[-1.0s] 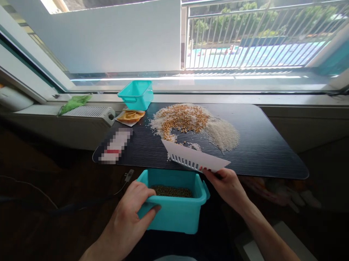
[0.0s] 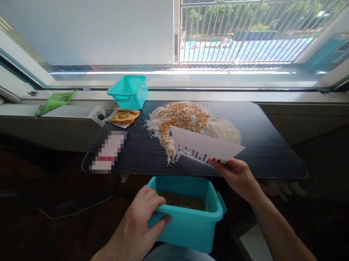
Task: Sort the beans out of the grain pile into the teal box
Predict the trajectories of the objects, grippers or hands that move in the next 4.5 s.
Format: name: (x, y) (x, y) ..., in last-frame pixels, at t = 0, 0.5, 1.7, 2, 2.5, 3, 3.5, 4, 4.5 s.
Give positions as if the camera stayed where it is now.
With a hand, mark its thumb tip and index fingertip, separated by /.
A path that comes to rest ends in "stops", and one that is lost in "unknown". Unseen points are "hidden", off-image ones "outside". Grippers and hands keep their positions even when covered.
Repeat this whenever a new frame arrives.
white slotted card scraper: (204, 147) (193, 157) (191, 155) (191, 155) (189, 159) (193, 159) (202, 154) (193, 164) (202, 154)
right hand: (211, 162)/(207, 161) (203, 169)/(198, 168) (202, 166)/(200, 167) (202, 167)/(198, 168) (200, 171)/(196, 170) (203, 173)/(199, 171) (205, 171)/(203, 166) (203, 181)/(199, 176) (204, 172)/(201, 166)

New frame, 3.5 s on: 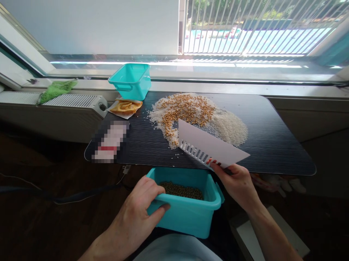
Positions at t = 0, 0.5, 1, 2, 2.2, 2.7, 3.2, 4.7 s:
white slotted card scraper: (207, 147) (197, 157) (206, 147) (212, 132) (208, 138) (211, 143) (208, 138) (204, 132)
right hand: (210, 164)/(207, 159) (207, 174)/(203, 170) (208, 165)/(205, 160) (217, 149)/(214, 149) (216, 153)/(213, 153) (218, 158)/(215, 157) (215, 155)/(212, 154) (210, 147)/(208, 147)

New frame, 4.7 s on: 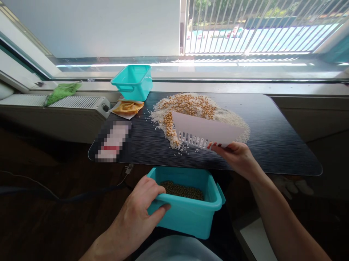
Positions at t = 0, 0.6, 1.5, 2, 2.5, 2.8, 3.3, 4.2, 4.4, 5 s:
teal plastic box with beans: (184, 200) (184, 200) (184, 200) (183, 201) (183, 201) (184, 202) (183, 201) (183, 201) (183, 201) (174, 198)
white slotted card scraper: (205, 132) (203, 139) (196, 142) (191, 145) (188, 151) (186, 155) (205, 145) (208, 139) (210, 139) (185, 147)
left hand: (162, 199)/(165, 199) (163, 199)/(165, 199) (163, 199)/(165, 200) (162, 199)/(165, 200) (162, 200)/(165, 201) (163, 201)/(165, 202) (162, 202)/(164, 202) (162, 201)/(165, 201) (163, 201)/(165, 200) (155, 199)/(157, 199)
right hand: (211, 147)/(210, 147) (212, 154)/(209, 152) (207, 156)/(204, 155) (203, 158)/(199, 157) (199, 161)/(196, 159) (200, 164)/(197, 157) (213, 159)/(209, 151) (216, 152)/(212, 146) (217, 153)/(213, 147) (198, 152)/(195, 152)

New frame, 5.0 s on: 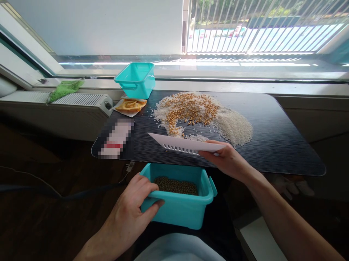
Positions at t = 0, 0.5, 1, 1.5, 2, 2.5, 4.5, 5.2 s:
white slotted card scraper: (187, 145) (211, 134) (209, 136) (206, 141) (201, 147) (205, 130) (205, 143) (196, 145)
right hand: (201, 151)/(197, 150) (221, 146)/(217, 144) (219, 146)/(215, 146) (218, 150)/(214, 150) (216, 154)/(212, 155) (215, 140)/(214, 142) (218, 152)/(214, 151) (207, 154)/(202, 151)

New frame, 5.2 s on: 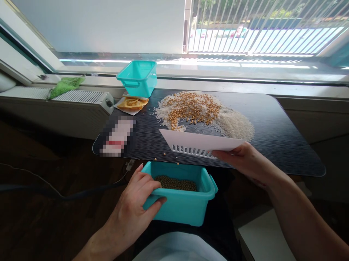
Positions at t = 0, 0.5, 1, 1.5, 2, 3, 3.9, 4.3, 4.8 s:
teal plastic box with beans: (178, 192) (163, 189) (180, 196) (184, 195) stops
white slotted card scraper: (199, 144) (172, 161) (208, 150) (239, 133) (220, 129) (203, 141) (190, 156) (211, 139) (207, 137)
left hand: (160, 193)/(162, 193) (148, 191)/(148, 189) (161, 196)/(164, 196) (165, 195)/(167, 194) stops
right hand: (210, 153)/(205, 150) (191, 164)/(187, 168) (216, 164)/(211, 159) (238, 148)/(237, 158) (226, 143)/(224, 145) (215, 153)/(209, 149) (208, 162)/(204, 163) (220, 151)/(214, 147) (214, 149)/(210, 147)

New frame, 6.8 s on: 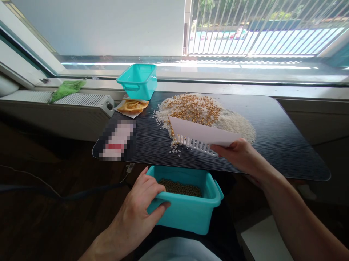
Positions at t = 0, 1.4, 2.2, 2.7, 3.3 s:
white slotted card scraper: (202, 135) (201, 150) (207, 137) (197, 136) (189, 138)
right hand: (212, 147)/(217, 155) (214, 160)/(206, 155) (213, 151)/(216, 157) (206, 149)/(205, 152) (202, 149)/(199, 149)

